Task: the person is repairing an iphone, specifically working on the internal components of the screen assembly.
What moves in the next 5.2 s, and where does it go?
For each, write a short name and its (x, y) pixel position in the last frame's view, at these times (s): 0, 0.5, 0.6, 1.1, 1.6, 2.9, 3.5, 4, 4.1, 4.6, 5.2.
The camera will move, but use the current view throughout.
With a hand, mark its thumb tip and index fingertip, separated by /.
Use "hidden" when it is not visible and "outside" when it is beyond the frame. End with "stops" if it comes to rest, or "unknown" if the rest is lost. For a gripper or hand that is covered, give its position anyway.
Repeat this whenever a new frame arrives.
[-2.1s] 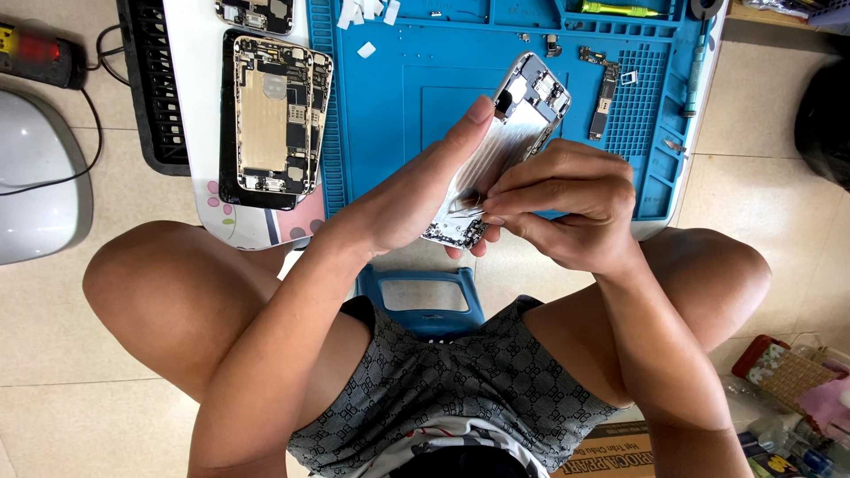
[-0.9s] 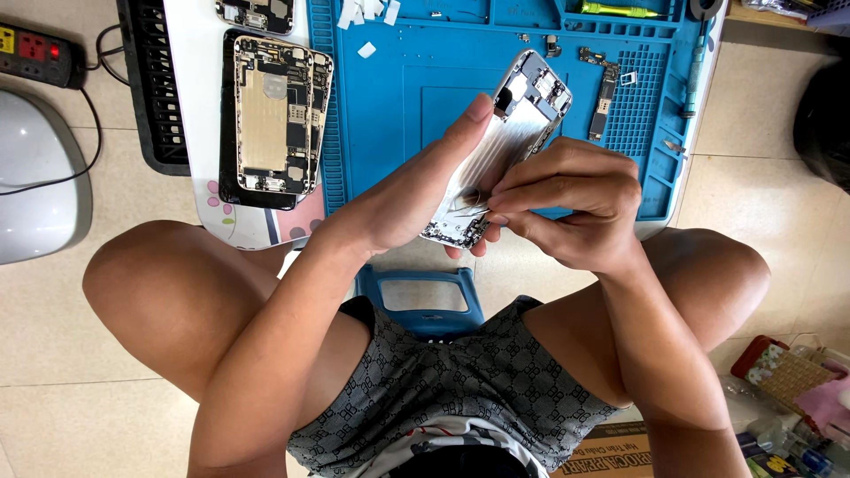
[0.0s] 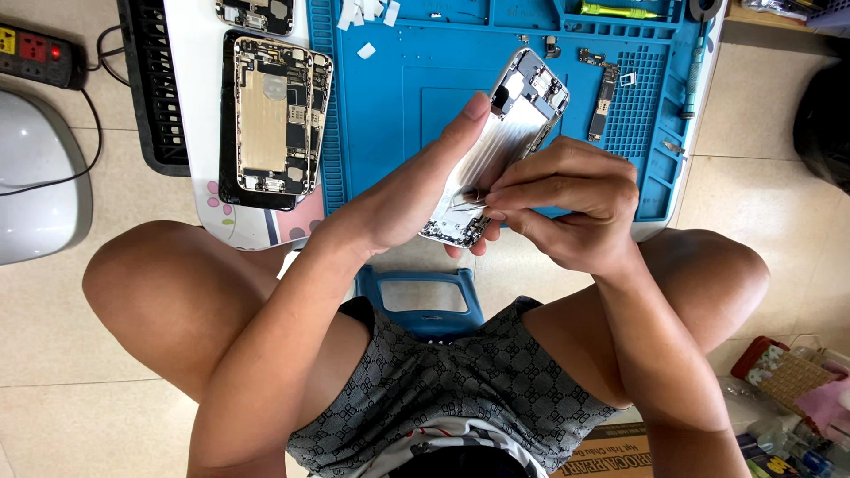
silver iPhone housing: (494, 147) (495, 147) (495, 147) (497, 137) (402, 115) (413, 145) (415, 142) (414, 140) (414, 138) (417, 133) (416, 116)
curved metal tweezers: (479, 204) (479, 203) (479, 203) (499, 184) (574, 159) (540, 169) (534, 171) (532, 171) (532, 171) (526, 176) (525, 183)
left hand: (480, 104)/(524, 112) (479, 103)/(517, 209) (479, 104)/(526, 203) (472, 96)/(512, 88) (498, 142)/(468, 82) (509, 168)/(496, 124) (505, 170)/(495, 129) (503, 170)/(495, 130) (503, 171)/(497, 131) (513, 172)/(508, 130) (434, 184)/(494, 110)
right hand: (493, 209)/(491, 202) (493, 207)/(490, 203) (493, 207)/(490, 203) (501, 193)/(505, 183) (544, 153)/(551, 145) (532, 172)/(545, 172) (531, 175)/(540, 171) (528, 173)/(538, 170) (529, 175)/(538, 171) (528, 178)/(534, 174) (523, 188)/(535, 189)

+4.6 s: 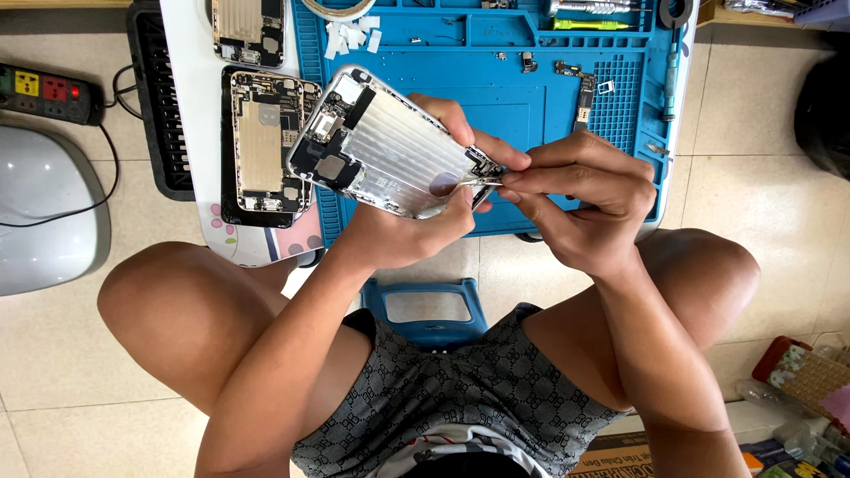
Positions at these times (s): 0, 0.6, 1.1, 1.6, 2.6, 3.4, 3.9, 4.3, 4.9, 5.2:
silver iPhone housing: (390, 149) (381, 134) (323, 110) (83, 121) (100, 87) (148, 86) (176, 88) (371, 129) (506, 169) (495, 181)
curved metal tweezers: (502, 183) (500, 190) (549, 151) (458, 94) hidden hidden (390, 19) (511, 124) (609, 122) (591, 134)
small white backing strip: hidden (450, 187) (488, 146) (409, 75) hidden hidden hidden hidden (359, 66) (359, 66)
left hand: (481, 180)/(472, 141) (393, 193)/(458, 124) (295, 176)/(410, 70) (11, 186)/(159, 20) (29, 138)/outside (89, 142)/outside (162, 128)/(311, 47) (372, 152)/(384, 56) (468, 171)/(479, 115) (464, 161)/(487, 133)
right hand: (504, 185)/(509, 181) (499, 195)/(510, 195) (539, 152)/(553, 153) (450, 91)/(441, 67) (378, 48)/(368, 20) (365, 10)/(384, 12) (376, 17)/(371, 22) (471, 109)/(460, 141) (557, 97)/(547, 127) (537, 114)/(526, 140)

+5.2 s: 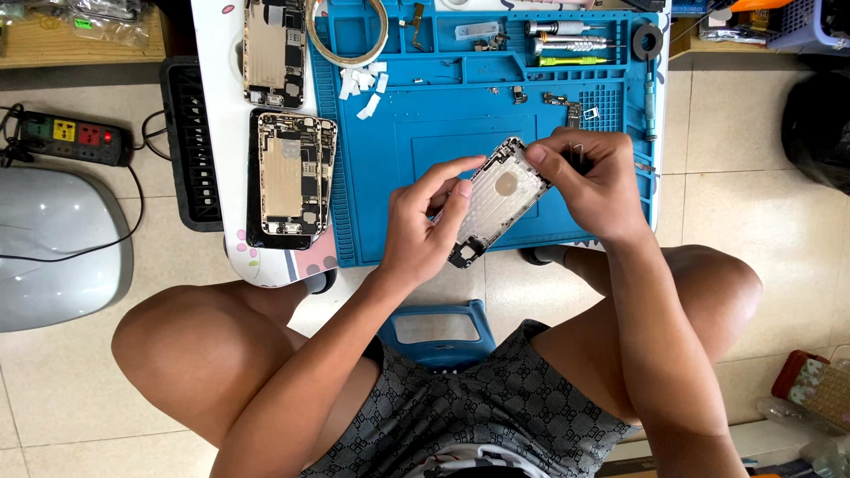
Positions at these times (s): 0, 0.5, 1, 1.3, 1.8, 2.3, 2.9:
silver iPhone housing: (494, 202) (496, 202) (496, 186) (483, 202) (431, 200) (431, 194) (415, 197)
curved metal tweezers: (574, 157) (570, 146) (558, 121) (527, 134) (504, 146) (502, 173) (502, 173)
left hand: (465, 185)/(484, 160) (469, 187)/(487, 164) (467, 174)/(478, 158) (468, 174)/(491, 171) (416, 195)/(409, 172) (419, 216)/(396, 169) (396, 190)/(402, 172)
right hand: (528, 142)/(519, 165) (524, 142)/(517, 164) (519, 121)/(510, 143) (491, 142)/(487, 156) (493, 145)/(490, 136) (483, 114)/(483, 116) (421, 22)/(414, 5)

